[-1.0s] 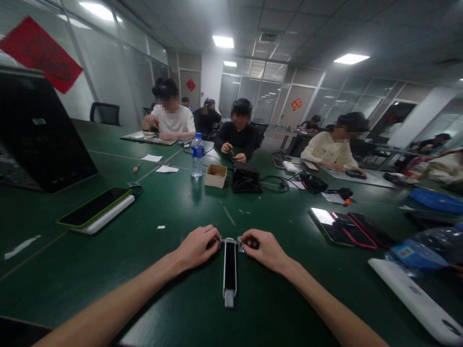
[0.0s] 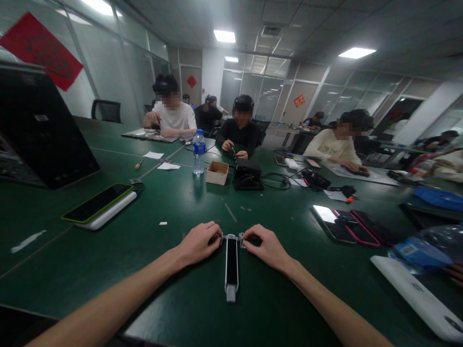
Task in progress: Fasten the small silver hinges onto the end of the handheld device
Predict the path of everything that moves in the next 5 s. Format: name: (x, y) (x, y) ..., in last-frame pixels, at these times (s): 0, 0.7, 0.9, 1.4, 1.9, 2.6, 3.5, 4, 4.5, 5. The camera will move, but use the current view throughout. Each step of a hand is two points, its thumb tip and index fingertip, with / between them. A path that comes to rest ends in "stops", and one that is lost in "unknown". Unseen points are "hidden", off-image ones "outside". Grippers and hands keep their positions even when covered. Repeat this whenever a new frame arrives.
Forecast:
right hand: (245, 243)/(244, 240) (245, 244)/(244, 242) (245, 243)/(244, 242) (245, 243)/(245, 242) (245, 242)/(244, 240) (258, 221)/(256, 219) (300, 204)/(311, 201) stops

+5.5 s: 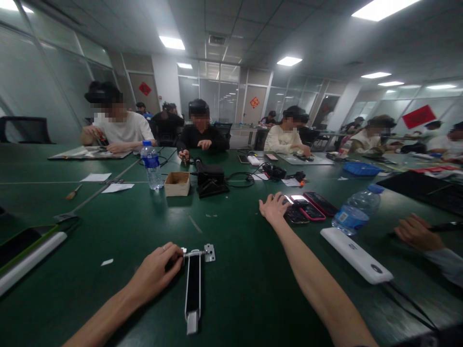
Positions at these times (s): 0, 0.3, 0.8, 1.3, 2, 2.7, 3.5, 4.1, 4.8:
small silver hinge: (184, 252) (184, 254) (183, 256) (182, 254) (177, 261) (182, 256) (181, 260) stops
left hand: (181, 259)/(183, 260) (180, 260)/(183, 261) (178, 262)/(183, 261) (178, 260)/(182, 258) (173, 254)/(175, 251) (176, 258)/(176, 258) (178, 263)/(180, 260) stops
right hand: (262, 200)/(272, 195) (257, 200)/(261, 193) (229, 202)/(229, 197) (218, 204)/(219, 206) (176, 246)/(176, 254) (261, 202)/(274, 197) (212, 252)/(211, 253) (211, 257)/(209, 257) (211, 257)/(208, 258)

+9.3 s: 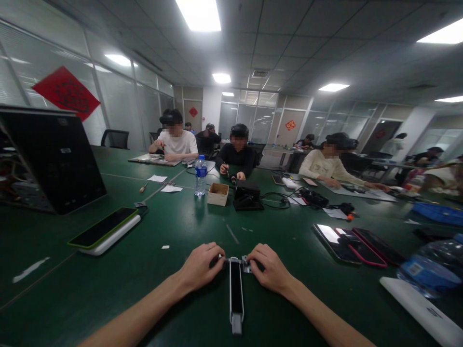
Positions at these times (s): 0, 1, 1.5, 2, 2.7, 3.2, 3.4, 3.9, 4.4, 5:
white and black handheld device: (236, 290) (277, 237) (288, 225) (293, 228) (295, 229) (296, 231) (298, 232) (297, 232) hidden hidden
small silver hinge: (222, 259) (264, 224) (278, 213) stops
left hand: (222, 259)/(223, 261) (223, 265)/(223, 267) (223, 268)/(223, 270) (223, 272)/(223, 274) stops
right hand: (252, 259)/(248, 262) (274, 233)/(278, 228) (282, 214)/(281, 209) (286, 212)/(284, 212) (286, 213)/(284, 211) (285, 215)/(282, 212) (287, 216)/(281, 211) stops

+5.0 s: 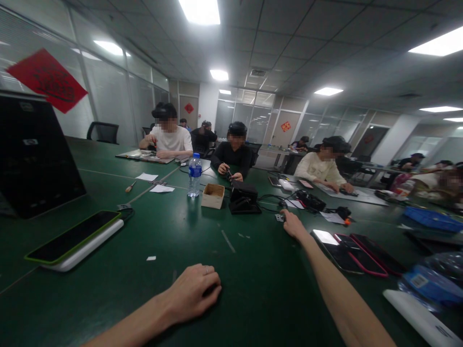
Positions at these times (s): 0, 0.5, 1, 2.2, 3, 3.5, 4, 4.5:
right hand: (287, 223)/(280, 214) (287, 223)/(280, 216) (287, 223)/(280, 215) (286, 218)/(292, 213) (288, 218)/(296, 218) (288, 219)/(297, 218) (288, 219)/(298, 219) (289, 222)/(297, 223)

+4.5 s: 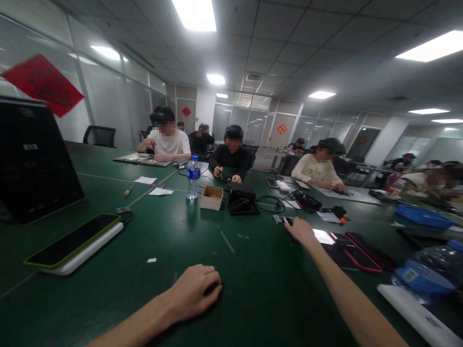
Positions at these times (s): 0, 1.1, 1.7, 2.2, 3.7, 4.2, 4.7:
white and black handheld device: (292, 227) (289, 225) (288, 223) (288, 224) (299, 229) (270, 249) (230, 308)
left hand: (218, 287)/(218, 291) (218, 287)/(219, 291) (218, 288)/(218, 291) (218, 288)/(219, 291) (218, 287)/(218, 290) (218, 282)/(223, 275) (216, 274)/(221, 274)
right hand: (287, 222)/(294, 222) (285, 224)/(289, 227) (284, 222)/(288, 220) (286, 223)/(289, 220) (296, 221)/(293, 225) (266, 243)/(268, 243) (219, 302)/(225, 277)

